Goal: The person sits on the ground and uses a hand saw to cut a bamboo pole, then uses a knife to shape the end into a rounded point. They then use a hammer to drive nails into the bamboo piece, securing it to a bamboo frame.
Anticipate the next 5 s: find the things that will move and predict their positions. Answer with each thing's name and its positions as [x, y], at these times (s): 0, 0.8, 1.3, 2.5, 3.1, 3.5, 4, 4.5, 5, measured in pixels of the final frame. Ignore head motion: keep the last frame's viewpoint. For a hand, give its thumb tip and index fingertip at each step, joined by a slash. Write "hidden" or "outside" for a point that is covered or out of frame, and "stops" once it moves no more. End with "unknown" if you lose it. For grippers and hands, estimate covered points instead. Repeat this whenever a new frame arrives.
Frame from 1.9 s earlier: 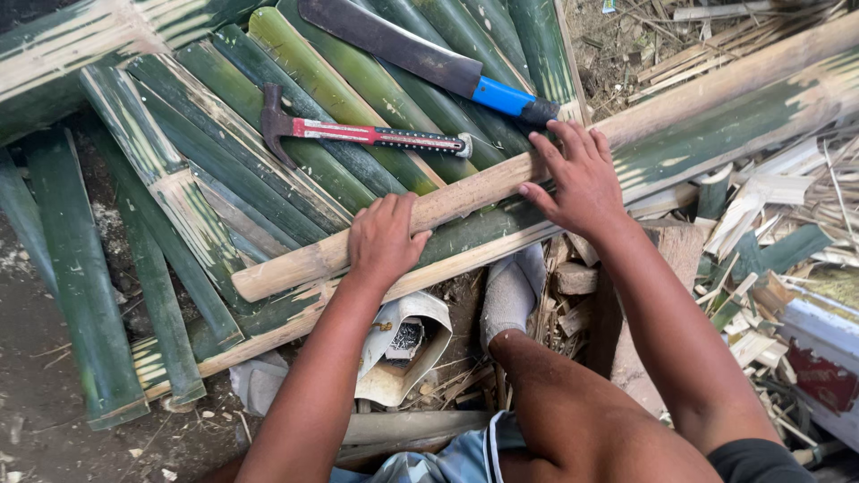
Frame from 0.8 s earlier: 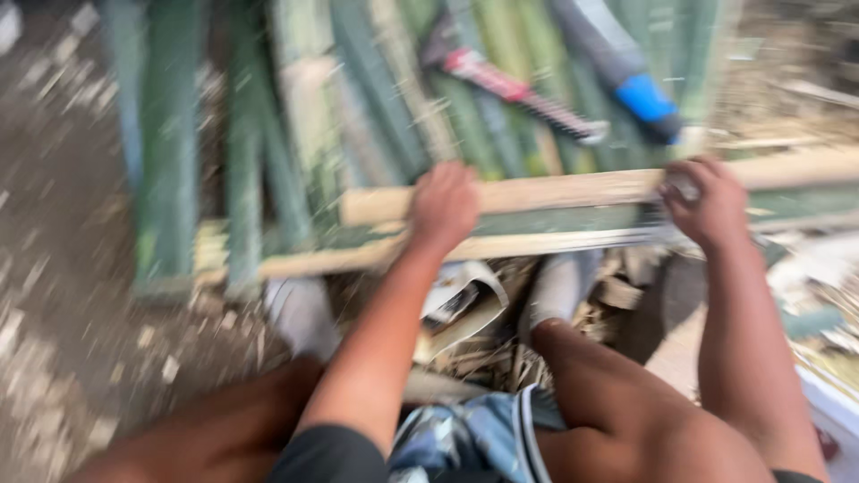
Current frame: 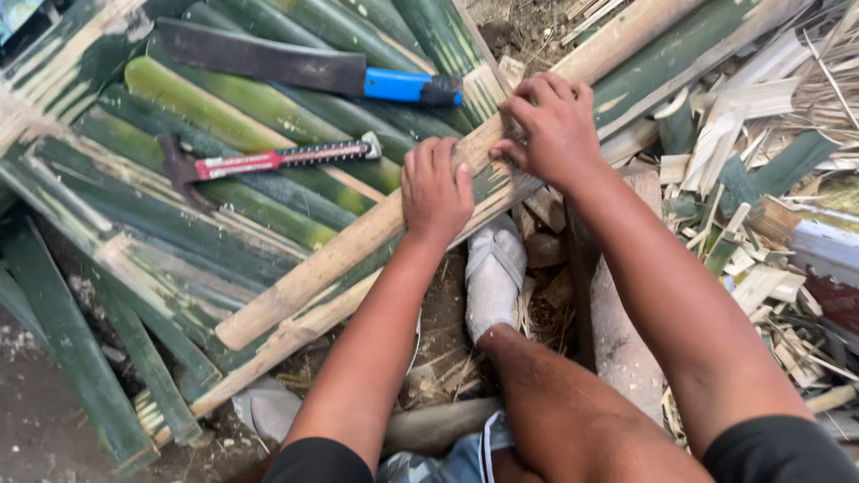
tan bamboo slat: [476, 150] [478, 155] [479, 150] [542, 252] [449, 265] [425, 268] [439, 260] [439, 264] [428, 269]
left hand: [464, 176]/[453, 148] [460, 157]/[449, 158] [445, 175]/[428, 186] [522, 288]/[496, 278] [401, 305]/[406, 287] [369, 304]/[377, 288] [391, 294]/[392, 287] [398, 299]/[385, 292] [393, 305]/[381, 308]
right hand: [494, 154]/[504, 112] [486, 163]/[500, 110] [471, 191]/[495, 137] [560, 309]/[580, 284] [425, 244]/[420, 207] [460, 332]/[459, 317] [435, 335]/[444, 331] [442, 301]/[450, 276] [431, 318]/[442, 285]

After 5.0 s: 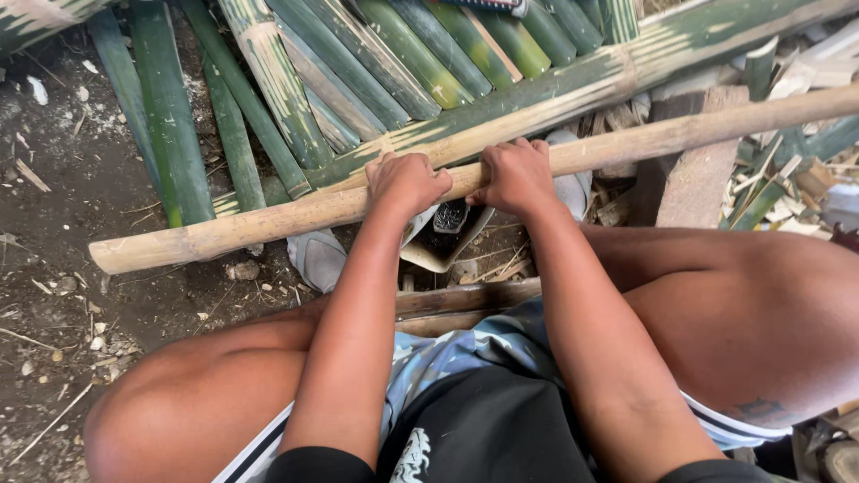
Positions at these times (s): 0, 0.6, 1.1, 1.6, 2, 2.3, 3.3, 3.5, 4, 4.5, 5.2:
tan bamboo slat: [470, 178] [469, 178] [445, 164] [183, 409] [183, 409] [183, 409] [183, 409] [183, 409] [183, 409] [563, 226] [672, 212]
hand saw with orange and black handle: outside outside outside outside outside outside hidden hidden [798, 177] outside [796, 231]
left hand: [448, 175]/[429, 183] [450, 200]/[433, 172] [372, 189]/[376, 195] outside [386, 426]/[360, 424] [374, 420]/[347, 425] unknown
right hand: [470, 207]/[492, 177] [474, 195]/[491, 173] [482, 183]/[501, 158] outside outside outside [16, 480]/outside [328, 297]/[324, 174] [802, 296]/[813, 292] outside [727, 376]/[730, 370]

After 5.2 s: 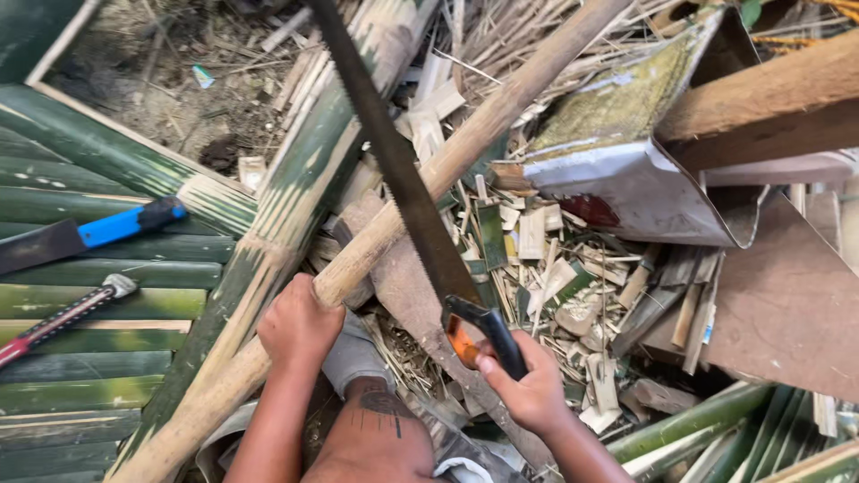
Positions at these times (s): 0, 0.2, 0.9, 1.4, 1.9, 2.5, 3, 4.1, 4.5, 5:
tan bamboo slat: [369, 241] [375, 253] [372, 279] [380, 281] [372, 281] [352, 290] [340, 290] [334, 281] [352, 274] [350, 268]
hand saw with orange and black handle: [416, 208] [415, 236] [399, 277] [430, 264] [397, 287] [419, 330] [418, 326] [392, 249] [419, 287] [436, 292]
left hand: [335, 303]/[315, 293] [354, 289]/[334, 275] [344, 284]/[339, 284] [370, 299]/[347, 286] [359, 276]/[344, 286] [357, 274]/[344, 285] [353, 269]/[342, 282] [362, 262]/[331, 267] [371, 281]/[333, 274] [371, 277]/[335, 273]
right hand: [484, 363]/[487, 351] [482, 383]/[482, 367] [478, 392]/[477, 355] [496, 361]/[494, 351] [465, 375]/[466, 339] [517, 444]/[519, 399] [503, 432]/[504, 386] [436, 331]/[440, 333] [490, 384]/[496, 383] [517, 392]/[512, 372]

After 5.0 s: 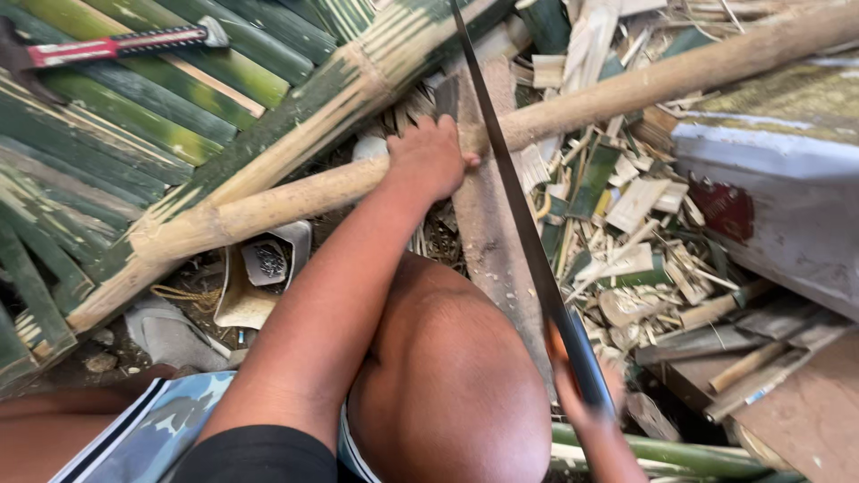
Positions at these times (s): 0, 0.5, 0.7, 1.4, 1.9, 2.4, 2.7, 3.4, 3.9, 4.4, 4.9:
tan bamboo slat: [463, 141] [466, 145] [464, 147] [473, 153] [470, 147] [259, 202] [258, 180] [211, 193] [185, 152] [209, 115] [210, 138]
hand saw with orange and black handle: [521, 215] [529, 233] [494, 108] [517, 192] [501, 129] [498, 118] [585, 106] [613, 67] stops
machete with blue handle: outside outside outside outside outside outside outside outside outside outside [450, 39]
left hand: [479, 163]/[441, 139] [481, 161]/[444, 138] [481, 169]/[446, 143] [490, 165]/[453, 141] [486, 162]/[446, 143] [484, 148]/[470, 122] [447, 177]/[446, 143] [336, 148]/[306, 92] [245, 117]/[215, 79] [268, 33]/outside outside/[302, 2]
right hand: [552, 350]/[557, 331] [559, 373]/[561, 343] [517, 236]/[525, 240] [546, 324]/[556, 305] [520, 247]/[527, 246] [521, 221]/[527, 215] [567, 235]/[572, 238] [471, 158]/[472, 132] outside [396, 126]/[407, 126] [418, 153]/[426, 143]

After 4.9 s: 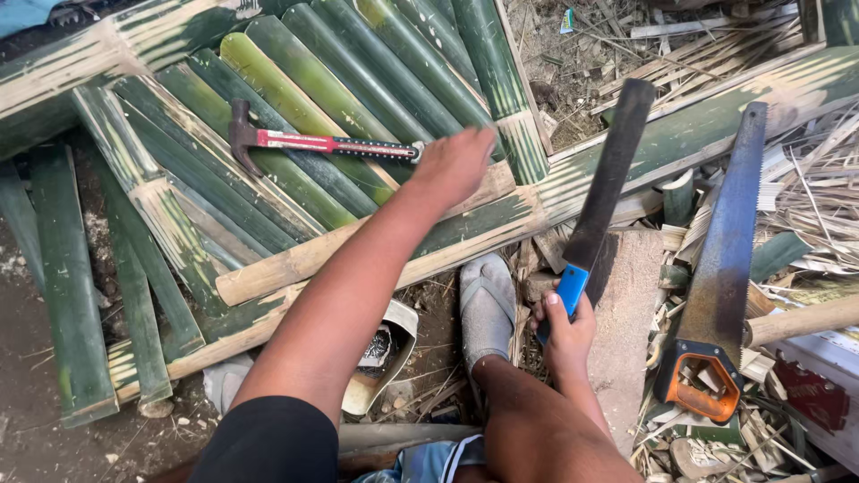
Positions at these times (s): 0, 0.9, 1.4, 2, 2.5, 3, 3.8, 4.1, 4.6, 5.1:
tan bamboo slat: [365, 235] [364, 225] [451, 152] [467, 148] [492, 126] [468, 172] [496, 87] [522, 73] [479, 112] [450, 133]
machete with blue handle: [600, 208] [635, 265] [610, 281] [619, 271] [599, 258] [615, 275] [594, 253] [614, 267] [620, 349] outside
left hand: [488, 147]/[483, 149] [443, 199]/[443, 194] [558, 245]/[559, 227] [560, 251]/[562, 235] [571, 257]/[569, 237] [565, 255]/[569, 237] [581, 228]/[585, 209] [589, 232]/[600, 210] [565, 240]/[570, 213] [561, 233]/[557, 211]
right hand: [550, 293]/[555, 283] [596, 347]/[599, 341] [598, 350]/[613, 342] [600, 345]/[610, 340] [588, 330]/[596, 326] [600, 342]/[604, 332] [564, 321]/[559, 330] [582, 338]/[579, 346] [602, 358]/[602, 350] [671, 436]/[632, 396]

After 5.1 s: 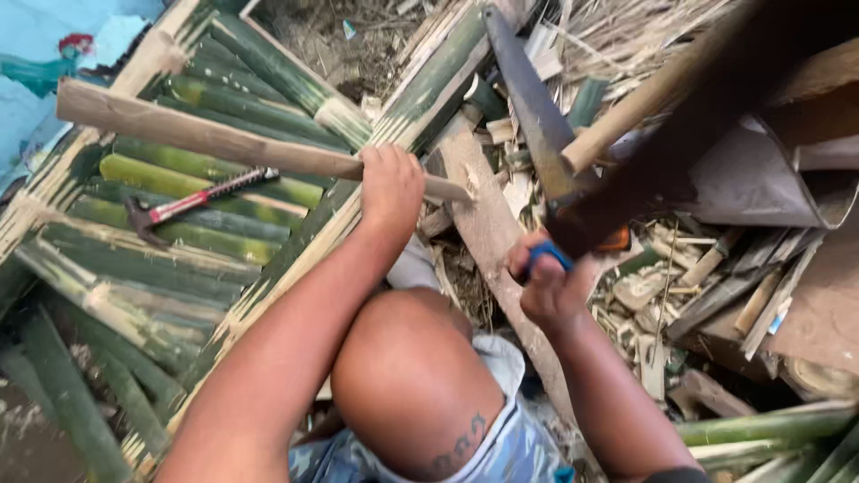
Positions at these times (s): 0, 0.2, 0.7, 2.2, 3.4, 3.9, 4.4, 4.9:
tan bamboo slat: [268, 152] [266, 157] [278, 146] [276, 157] [273, 142] [362, 79] [380, 84] [392, 97]
machete with blue handle: [658, 154] [468, 186] [702, 287] [474, 182] [469, 178] [480, 120] [540, 165] [519, 160]
left hand: [404, 178]/[394, 165] [401, 180]/[393, 163] [415, 182]/[404, 161] [401, 188]/[391, 162] [411, 188]/[407, 170] [433, 161]/[373, 114] [436, 85]/[388, 88] [448, 135]/[410, 112]
right hand: [539, 269]/[517, 264] [491, 248]/[504, 240] [541, 281]/[532, 268] [488, 254]/[496, 249] [479, 250]/[492, 247] [460, 211]/[469, 206] [513, 251]/[527, 236] [500, 254]/[508, 241]

